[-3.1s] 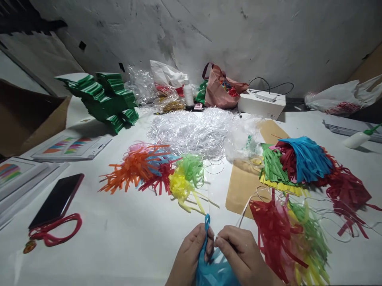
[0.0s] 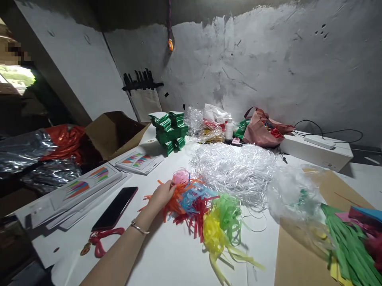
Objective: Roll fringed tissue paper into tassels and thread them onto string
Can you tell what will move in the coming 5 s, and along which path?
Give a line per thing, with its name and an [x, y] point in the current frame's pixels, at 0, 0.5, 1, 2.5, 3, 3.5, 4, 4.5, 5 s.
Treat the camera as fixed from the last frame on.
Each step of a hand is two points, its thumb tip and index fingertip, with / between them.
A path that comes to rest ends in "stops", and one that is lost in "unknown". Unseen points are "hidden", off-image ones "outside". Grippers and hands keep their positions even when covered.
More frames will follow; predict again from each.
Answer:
orange paper tassel: [170, 203] [174, 191] [208, 235] hidden hidden outside outside outside outside
white string: hidden hidden [261, 282] outside outside outside outside outside outside
left hand: [178, 190]/[176, 186] [169, 178]/[169, 179] [186, 226]/[188, 229] outside outside outside outside outside outside

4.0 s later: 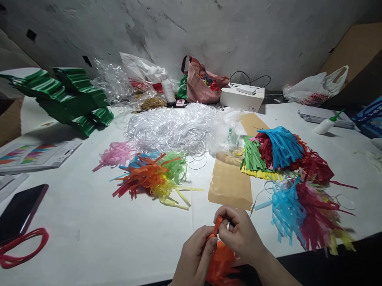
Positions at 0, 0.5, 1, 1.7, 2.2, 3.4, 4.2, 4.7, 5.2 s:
orange paper tassel: [220, 259] [217, 259] [214, 257] [217, 260] [213, 255] [265, 214] stops
light green paper tassel: [175, 167] [175, 167] [175, 167] [175, 167] [175, 167] [174, 164] [197, 220] [208, 239] [213, 240]
white string: [253, 205] [252, 206] [252, 207] [253, 207] [251, 209] [229, 191] [239, 191] [244, 199] [244, 202]
left hand: [215, 236]/[223, 241] [211, 235]/[217, 239] [201, 225]/[208, 227] [206, 233]/[213, 233] [209, 225]/[214, 227] [186, 156]/[185, 154] [189, 213]/[191, 210] [202, 223]/[202, 222] [205, 231]/[207, 228]
right hand: [221, 229]/[216, 228] [216, 225]/[209, 217] [227, 231]/[224, 243] [218, 224]/[216, 237] [210, 227]/[212, 237] [202, 195]/[198, 202] [203, 204]/[202, 200] [208, 213]/[203, 216] [208, 215]/[210, 223]

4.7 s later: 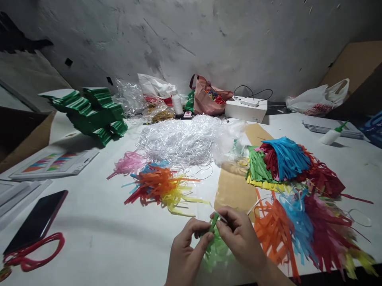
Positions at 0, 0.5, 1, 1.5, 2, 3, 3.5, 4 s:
light green paper tassel: [216, 249] [221, 251] [214, 252] [210, 254] [237, 233] [255, 204] stops
yellow paper tassel: [174, 198] [174, 198] [174, 198] [174, 198] [174, 198] [174, 198] [175, 203] [168, 206]
white string: [251, 209] [251, 213] [252, 213] [251, 213] [205, 220] [220, 222] [241, 212] [241, 208]
left hand: [210, 233]/[210, 232] [213, 241]/[214, 238] [205, 234]/[201, 230] [204, 231]/[206, 224] [180, 217]/[179, 218] [183, 234]/[193, 230] [183, 179]/[184, 177] [170, 189]/[170, 193]
right hand: [216, 222]/[211, 225] [215, 224]/[218, 233] [218, 232]/[216, 244] [211, 228]/[212, 240] [224, 225]/[224, 234] [240, 220]/[234, 207] [207, 209]/[204, 219] [204, 210]/[204, 214]

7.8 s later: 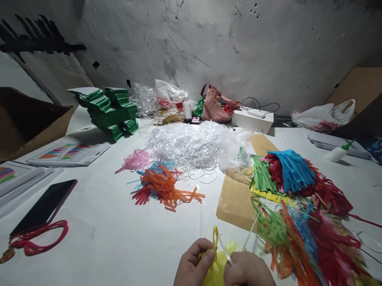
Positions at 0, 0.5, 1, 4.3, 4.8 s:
yellow paper tassel: hidden [212, 270] [232, 279] hidden hidden
pink paper tassel: [137, 160] [137, 160] [137, 160] [133, 160] [112, 149]

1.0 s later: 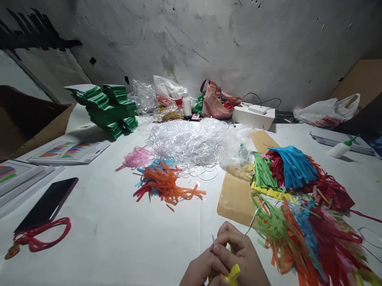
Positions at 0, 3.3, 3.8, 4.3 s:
yellow paper tassel: [232, 276] hidden hidden [265, 218]
pink paper tassel: [138, 158] [127, 155] [107, 144] [190, 209]
left hand: [220, 280]/[225, 281] [120, 176]/[126, 170] [113, 145]/[118, 146] [193, 217]/[190, 207]

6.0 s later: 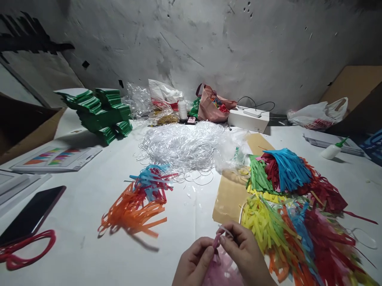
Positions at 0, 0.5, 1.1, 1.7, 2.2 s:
left hand: [214, 245]/[219, 248] [216, 247]/[217, 245] [218, 251]/[219, 248] [217, 251]/[217, 245] [211, 244]/[208, 241]
right hand: [219, 236]/[218, 240] [214, 241]/[212, 246] [217, 248]/[215, 250] [217, 239]/[216, 240] [218, 242]/[216, 256]

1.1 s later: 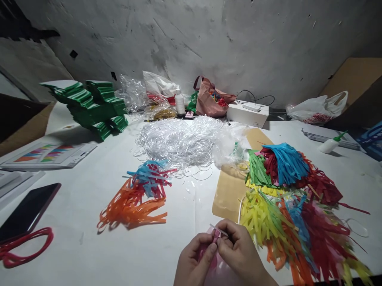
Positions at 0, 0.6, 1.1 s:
left hand: [218, 244]/[218, 241] [217, 244]/[216, 239] [211, 238]/[208, 234]
right hand: [217, 241]/[214, 243] [217, 232]/[216, 234] [218, 236]/[216, 249]

